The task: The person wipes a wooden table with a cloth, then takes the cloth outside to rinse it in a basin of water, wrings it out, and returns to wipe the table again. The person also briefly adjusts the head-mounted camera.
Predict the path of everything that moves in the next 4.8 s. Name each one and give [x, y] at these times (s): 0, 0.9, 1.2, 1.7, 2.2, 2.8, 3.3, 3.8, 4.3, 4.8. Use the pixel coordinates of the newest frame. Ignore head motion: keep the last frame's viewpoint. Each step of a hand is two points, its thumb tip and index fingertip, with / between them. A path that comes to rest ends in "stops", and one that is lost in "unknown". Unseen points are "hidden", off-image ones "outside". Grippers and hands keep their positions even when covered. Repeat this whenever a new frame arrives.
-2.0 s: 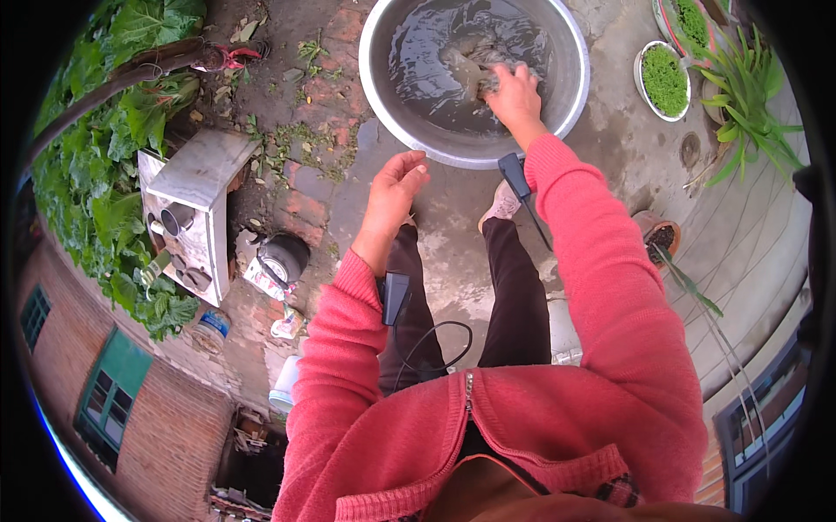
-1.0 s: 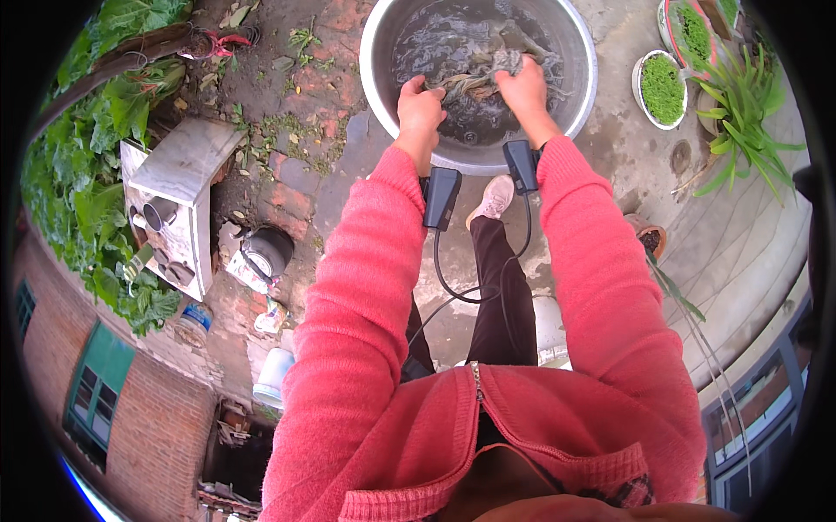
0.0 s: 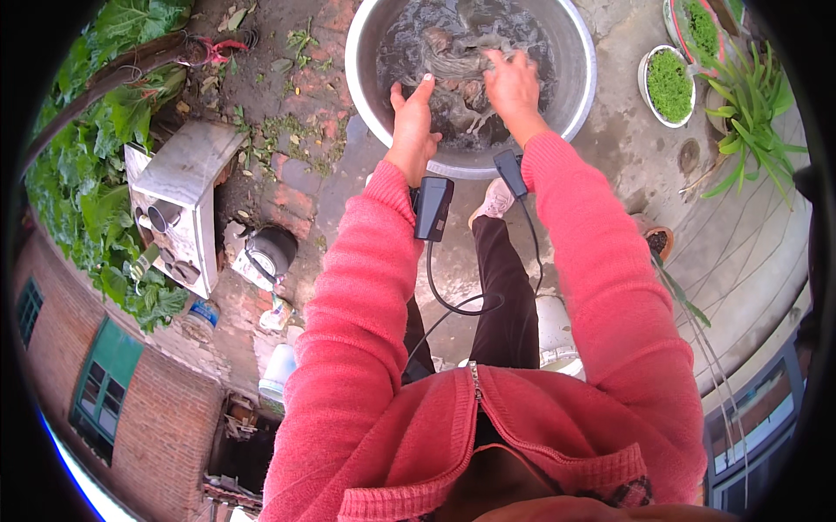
grey wet cloth: [457, 72] [463, 70] [450, 71] [458, 74] [439, 73] [465, 71] [438, 85] [452, 63] [456, 76] [442, 71]
left hand: [434, 73]/[400, 87] [430, 67]/[400, 84] [422, 59]/[441, 73] [441, 66]/[451, 67] [407, 53]/[436, 72] [452, 84]/[422, 79] [413, 61]/[446, 72] [437, 77]/[434, 78] [430, 62]/[456, 70] [429, 76]/[418, 75]
right hand: [485, 75]/[490, 55] [474, 73]/[486, 54] [456, 81]/[466, 69] [468, 45]/[485, 51] [437, 88]/[440, 67] [474, 66]/[490, 51] [421, 107]/[432, 96] [478, 72]/[480, 53] [438, 111]/[439, 95] [492, 86]/[495, 72]

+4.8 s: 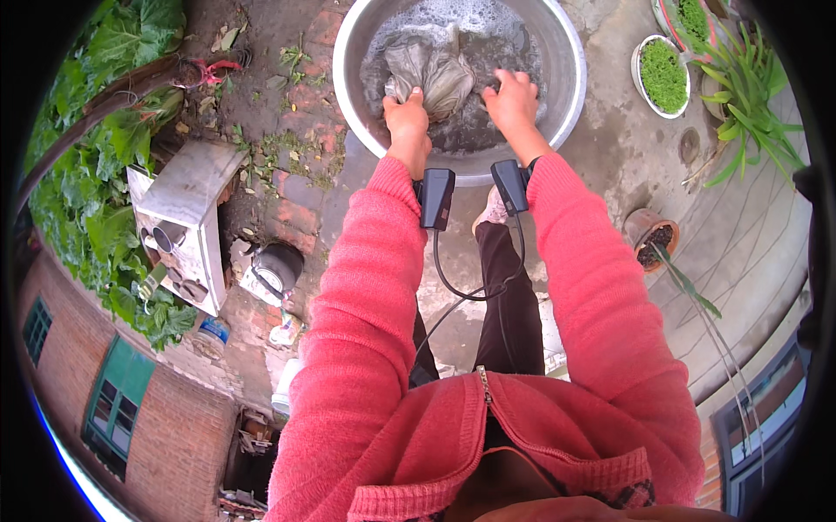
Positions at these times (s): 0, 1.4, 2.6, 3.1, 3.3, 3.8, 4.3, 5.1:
grey wet cloth: [431, 78] [462, 84] [491, 94] [489, 92] [490, 93] [349, 118] [378, 132] [731, 86]
round metal basin: [460, 73] [460, 73] [460, 73] [460, 73] [460, 73] [461, 73] [470, 71] [727, 59]
left hand: [419, 84]/[408, 84] [451, 82]/[455, 67] [511, 90]/[496, 85] [506, 94]/[491, 91] [504, 95]/[490, 93] [321, 87]/[333, 83] [358, 85]/[367, 90] unknown
right hand: [483, 90]/[485, 76] [465, 51]/[456, 43] [488, 74]/[463, 77] [481, 83]/[463, 87] [484, 81]/[464, 87] [563, 68]/[578, 64] [585, 77]/[585, 80] [780, 106]/[776, 107]

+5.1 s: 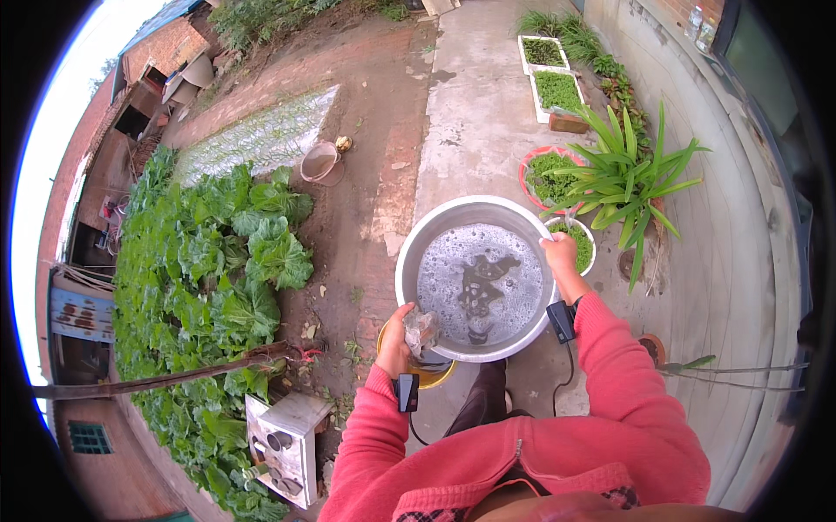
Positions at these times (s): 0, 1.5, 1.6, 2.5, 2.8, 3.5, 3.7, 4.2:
grey wet cloth: [421, 331] [368, 80] [368, 81] [356, 28] [354, 34] [410, 83] [429, 86] [498, 155]
round metal basin: [477, 278] [395, 69] [394, 72] [379, 29] [375, 34] [381, 41] [377, 75] [351, 147]
left hand: [411, 302]/[421, 307] [362, 74]/[364, 79] [360, 75]/[363, 80] [352, 23]/[355, 27] [348, 31]/[350, 34] [395, 90]/[401, 88] [417, 93]/[418, 98] [498, 177]/[496, 172]
right hand: [539, 238]/[544, 239] [426, 52]/[431, 55] [423, 56]/[428, 58] [400, 23]/[402, 25] [401, 26]/[403, 28] [395, 25]/[399, 25] [384, 54]/[387, 54] [354, 119]/[354, 119]

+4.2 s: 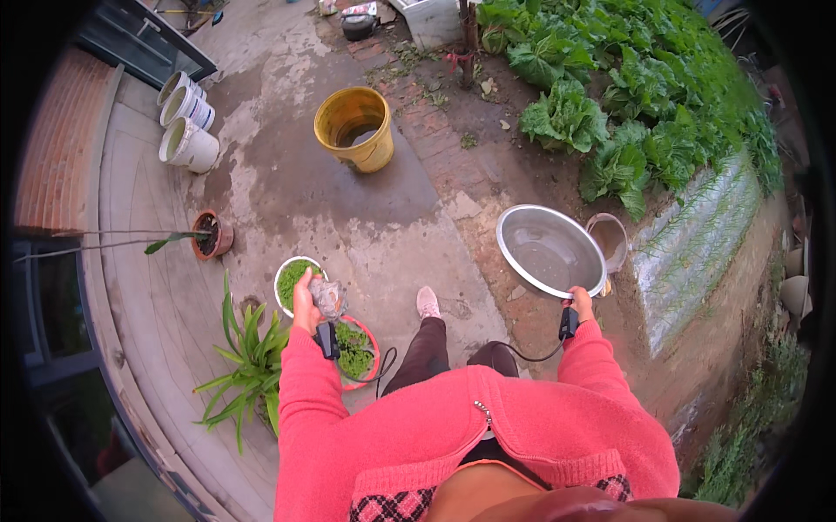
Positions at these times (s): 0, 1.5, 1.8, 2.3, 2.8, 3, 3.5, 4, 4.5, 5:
grey wet cloth: [327, 299] [313, 151] [311, 150] [335, 154] [388, 139] [410, 138] [422, 123] [430, 129] [437, 129] [449, 134]
round metal basin: [551, 252] [452, 145] [449, 144] [460, 148] [474, 158] [480, 161] [481, 168] [480, 170] stops
yellow plastic bucket: [354, 129] [357, 132] [354, 133] [378, 128] [415, 119] [429, 119] [442, 118] [445, 123] [450, 125] [453, 126]
left hand: [309, 268]/[319, 276] [324, 138]/[319, 143] [321, 141]/[322, 144] [342, 137]/[340, 139] [396, 126]/[384, 125] [417, 127]/[401, 122] [435, 114]/[421, 108] [442, 122]/[427, 114] [448, 127]/[432, 115] [458, 133]/[444, 118]
right hand: [571, 288]/[572, 289] [463, 164]/[467, 167] [463, 162]/[468, 164] [480, 165]/[483, 165] [491, 173]/[494, 173] [497, 175]/[500, 176] [495, 185]/[498, 185] [498, 187]/[500, 187] stops

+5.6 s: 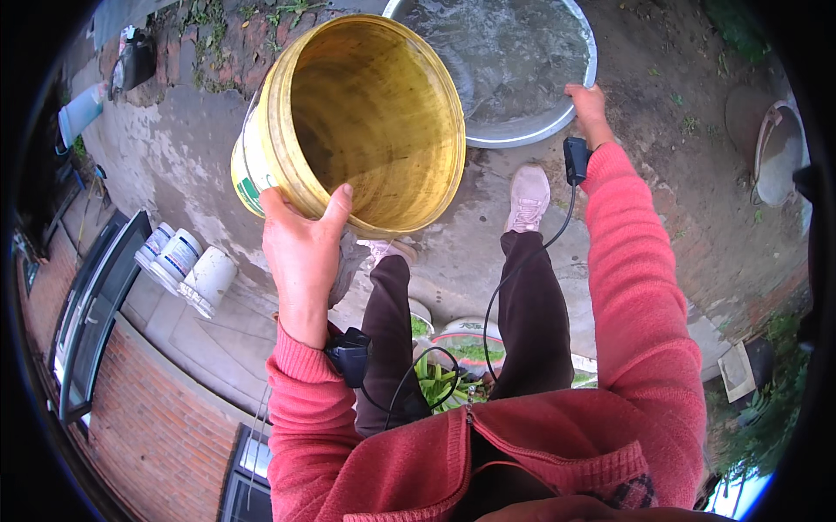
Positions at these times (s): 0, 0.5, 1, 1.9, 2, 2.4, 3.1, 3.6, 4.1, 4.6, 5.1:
grey wet cloth: [349, 265] [253, 310] [260, 304] [425, 133] [421, 154] [342, 322] [267, 337] [261, 318] [229, 310] [265, 268] [232, 281]
round metal basin: [503, 61] [493, 57] [497, 57] [488, 70] [489, 78] [429, 196] [247, 268] [245, 252] [234, 271] stops
yellow plastic bucket: [350, 127] [284, 187] [280, 205] [274, 209] [274, 209] [274, 209] hidden hidden hidden hidden hidden
left hand: [341, 191]/[294, 204] [228, 269]/[229, 254] [245, 277]/[245, 268] [411, 96]/[406, 96] [407, 110]/[399, 109] [325, 278]/[323, 253] [241, 317]/[244, 305] [235, 298]/[241, 288] [199, 306]/[213, 289] [242, 276]/[261, 264] [218, 276]/[223, 267]
right hand: [566, 86]/[568, 81] [567, 86]/[573, 82] [592, 59]/[602, 53] [595, 51]/[604, 56] [608, 63]/[613, 64] [638, 160]/[645, 154] [267, 206]/[280, 191] [260, 192]/[270, 180] [222, 309]/[227, 291] [259, 249]/[252, 230] [232, 287]/[228, 265]

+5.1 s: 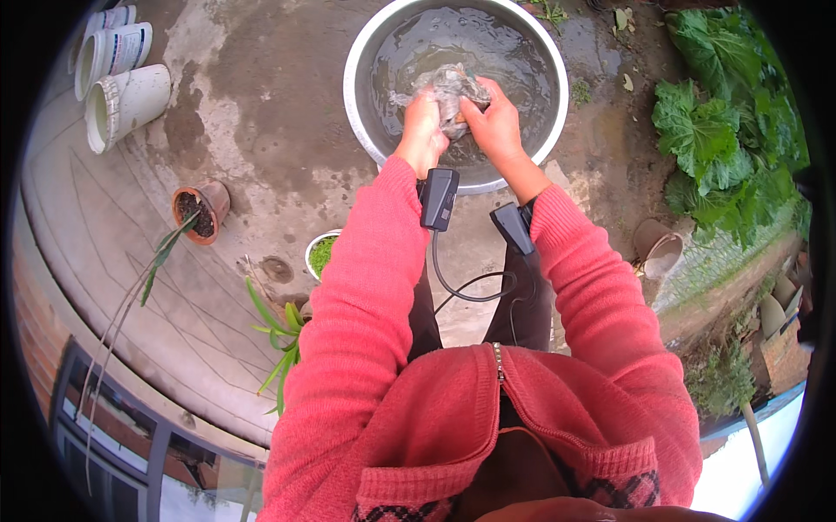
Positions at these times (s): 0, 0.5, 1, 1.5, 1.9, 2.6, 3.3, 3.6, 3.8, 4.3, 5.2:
grey wet cloth: [452, 97] [451, 108] [449, 91] [456, 104] [466, 120] [502, 125] [514, 136] [606, 179] [611, 171] [623, 206] [682, 246]
left hand: [434, 75]/[452, 77] [442, 92]/[404, 102] [441, 79]/[460, 88] [434, 93]/[401, 102] [436, 71]/[463, 90] [437, 94]/[486, 104] [506, 116]/[524, 96] [635, 214]/[648, 140] [667, 230]/[643, 175] [753, 218]/[717, 154] [719, 358]/[704, 347]
right hand: [464, 104]/[473, 85] [472, 99]/[471, 84] [448, 100]/[464, 94] [479, 103]/[480, 87] [484, 115]/[481, 97] [527, 114]/[522, 92] [545, 101]/[543, 79] [635, 137]/[591, 113] [639, 128]/[587, 98] [689, 151]/[663, 108] [652, 116]/[615, 102]

